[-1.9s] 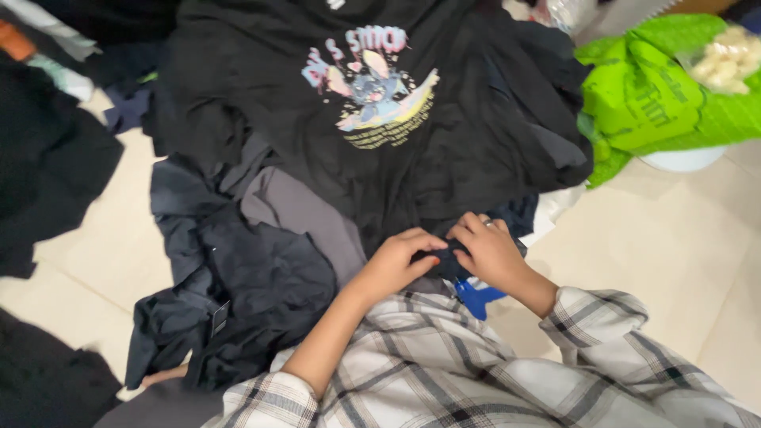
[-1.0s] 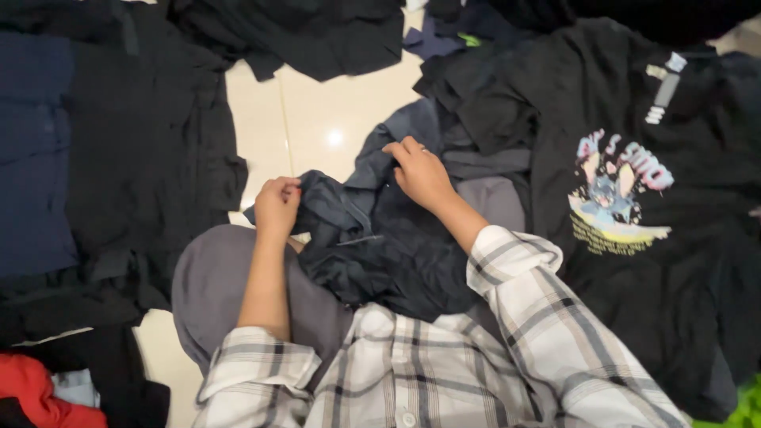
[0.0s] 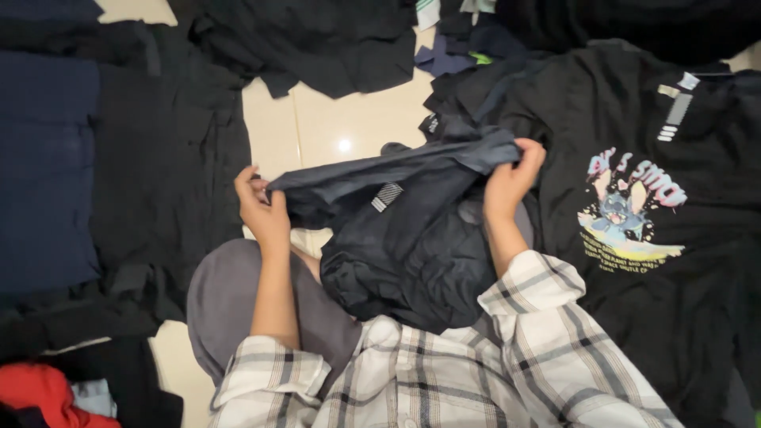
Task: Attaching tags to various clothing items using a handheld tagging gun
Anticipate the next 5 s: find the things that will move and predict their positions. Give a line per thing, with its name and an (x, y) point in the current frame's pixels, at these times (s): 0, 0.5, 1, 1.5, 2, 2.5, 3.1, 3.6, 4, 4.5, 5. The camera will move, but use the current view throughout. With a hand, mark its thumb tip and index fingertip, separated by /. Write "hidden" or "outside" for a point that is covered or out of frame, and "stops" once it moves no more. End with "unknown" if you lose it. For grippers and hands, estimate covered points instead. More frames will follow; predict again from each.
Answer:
dark slate-gray T-shirt: (404, 232) (553, 251) (704, 236) (679, 212) (723, 289) (682, 269) (720, 191) (679, 178) (657, 186) (713, 204) (699, 196)
left hand: (275, 193)/(262, 177) (499, 227)/(519, 219) (673, 131)/(689, 97) (540, 266)/(564, 230) (622, 369)/(641, 363) (604, 181)/(603, 149) (600, 109)/(623, 89) (595, 135)/(610, 94) (585, 138)/(596, 100) (586, 273)/(587, 236) (585, 269)/(588, 236)
right hand: (511, 160)/(515, 143) outside outside (621, 302)/(630, 279) (730, 404)/(731, 363) (724, 158)/(747, 134) outside (693, 127)/(710, 116) (678, 127)/(698, 116) (653, 247)/(669, 229) (641, 247)/(662, 229)

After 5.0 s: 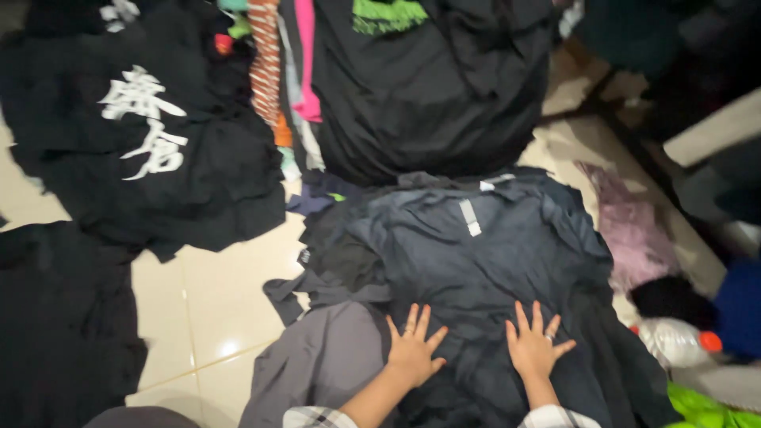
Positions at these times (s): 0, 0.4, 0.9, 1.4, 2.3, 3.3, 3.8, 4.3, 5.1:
navy blue T-shirt: hidden outside outside outside outside (129, 423) (227, 387) (232, 380) (205, 341)
left hand: (445, 361)/(446, 327) (381, 329)/(380, 295) (96, 375)/(65, 357) outside (70, 418)/(64, 416) outside (271, 410)/(266, 389) outside/(270, 407) (225, 344)/(208, 325)
right hand: (506, 323)/(518, 302) (457, 289)/(466, 263) (272, 297)/(261, 268) (113, 395)/(83, 383) (107, 401)/(60, 368) (359, 330)/(343, 321) (324, 422)/(303, 391) (236, 357)/(211, 346) (227, 320)/(214, 302)

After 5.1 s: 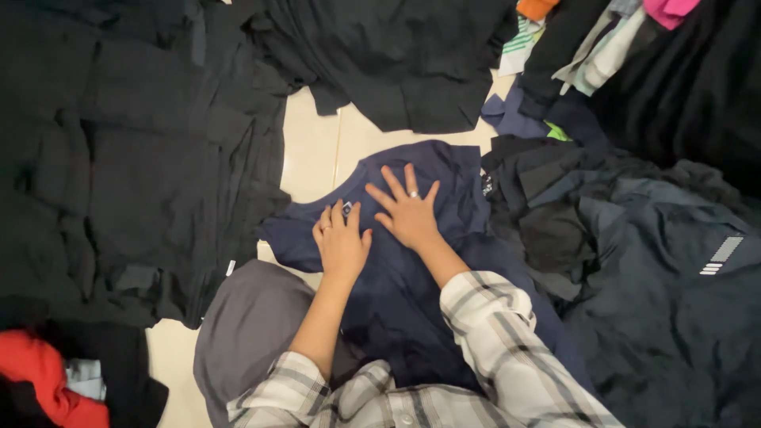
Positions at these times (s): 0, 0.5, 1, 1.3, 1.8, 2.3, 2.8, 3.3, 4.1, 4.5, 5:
navy blue T-shirt: (398, 267) (408, 257) (433, 282) (431, 306) outside (391, 322) (414, 328) (400, 312) (417, 296) stops
left hand: (368, 236)/(357, 208) (382, 257)/(374, 235) (398, 356)/(397, 340) (376, 346)/(363, 336) outside (315, 395)/(316, 352) (383, 384)/(386, 356) (384, 324)/(381, 290) (380, 320)/(379, 296) (381, 321)/(380, 298) (457, 342)/(473, 313)
right hand: (381, 214)/(372, 187) (451, 211)/(446, 191) outside/(518, 374) (530, 383)/(533, 375) outside (478, 404)/(473, 362) outside (453, 297)/(454, 272) (456, 291)/(456, 270) (456, 290)/(456, 271) (537, 323)/(533, 299)

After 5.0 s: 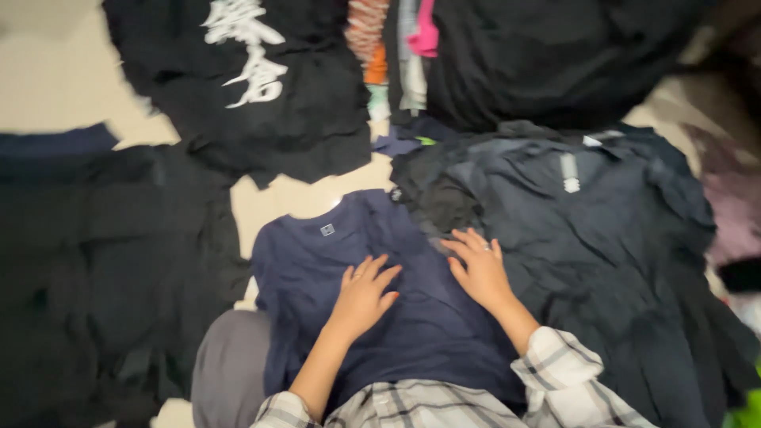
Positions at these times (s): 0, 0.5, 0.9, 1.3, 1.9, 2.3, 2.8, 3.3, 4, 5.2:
blue tagging gun: hidden outside outside outside outside outside outside outside (544, 402) (545, 402)
left hand: (395, 295)/(399, 270) (514, 330)/(538, 322) (513, 396)/(540, 390) (512, 394)/(541, 388) (512, 396)/(540, 391) (519, 408)/(533, 408) (512, 403)/(526, 401) outside/(552, 411) outside/(559, 402) outside/(561, 401)
right hand: (453, 261)/(443, 246) (572, 332)/(567, 313) (580, 416)/(581, 422) outside outside outside outside outside outside outside

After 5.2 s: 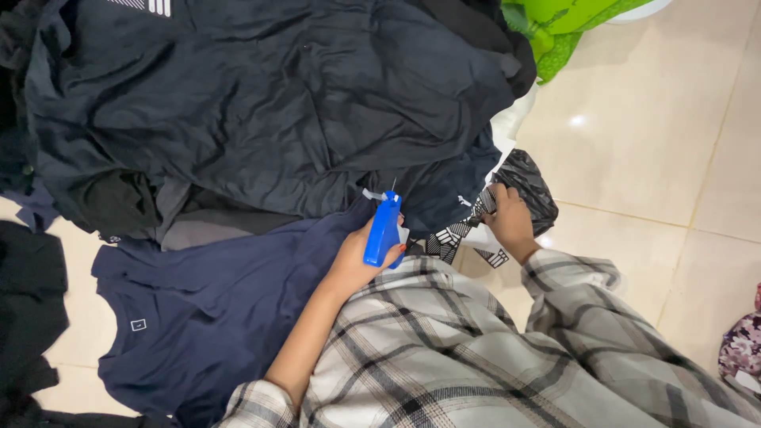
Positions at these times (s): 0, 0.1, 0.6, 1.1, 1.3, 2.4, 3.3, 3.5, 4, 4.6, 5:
blue tagging gun: (383, 231) (383, 231) (383, 229) (381, 227) (375, 220) (220, 306) (211, 341) stops
black-and-white striped hang tag: hidden hidden (488, 202) (449, 172) (409, 194) (164, 363) (191, 371) (196, 359) (203, 353) (195, 363) (194, 365)
left hand: (404, 246)/(395, 208) (404, 245)/(394, 208) (403, 246)/(394, 209) (402, 242)/(394, 209) (403, 241)/(391, 209) (185, 349)/(168, 345) (198, 375)/(168, 391) (200, 362)/(186, 376) (206, 355)/(193, 363) (191, 364)/(191, 366) (190, 366)/(188, 368)
right hand: (483, 217)/(493, 190) (485, 219)/(493, 191) (492, 215)/(500, 206) (457, 192)/(450, 185) (405, 244)/(398, 193) (237, 326)/(218, 319) (210, 364)/(202, 361) (210, 363)/(201, 358) (215, 360)/(207, 356) (211, 361)/(204, 354) (210, 365)/(206, 354)

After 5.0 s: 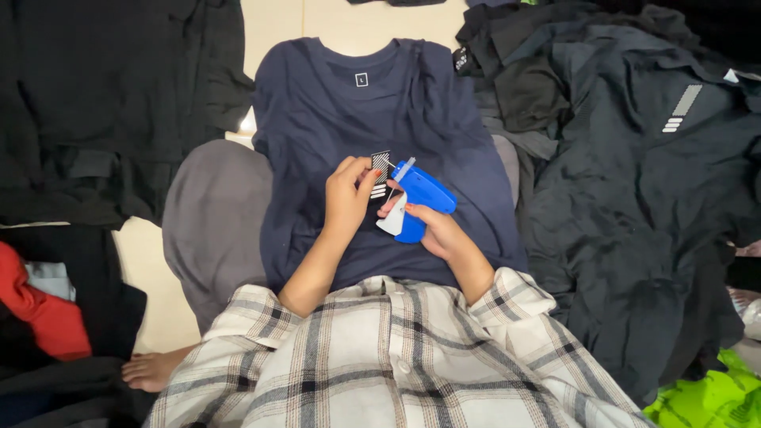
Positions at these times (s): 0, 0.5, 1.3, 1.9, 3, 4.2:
navy blue T-shirt: (380, 172) (380, 172) (383, 154) (389, 168) (420, 183) (418, 186)
blue tagging gun: (419, 197) (408, 195) (411, 161) (429, 166) (459, 197) (463, 198)
black-and-white striped hang tag: (379, 175) (382, 174) (386, 152) (394, 149) (415, 175) (422, 175)
left hand: (377, 170)/(376, 169) (381, 177)/(379, 173) (354, 64)/(354, 54) (374, 93)/(379, 90) (415, 138)/(424, 131) (416, 144)/(425, 144)
right hand: (404, 204)/(388, 183) (389, 204)/(386, 187) (387, 171)/(384, 160) (403, 177)/(394, 157) (441, 209)/(425, 188) (441, 203)/(430, 184)

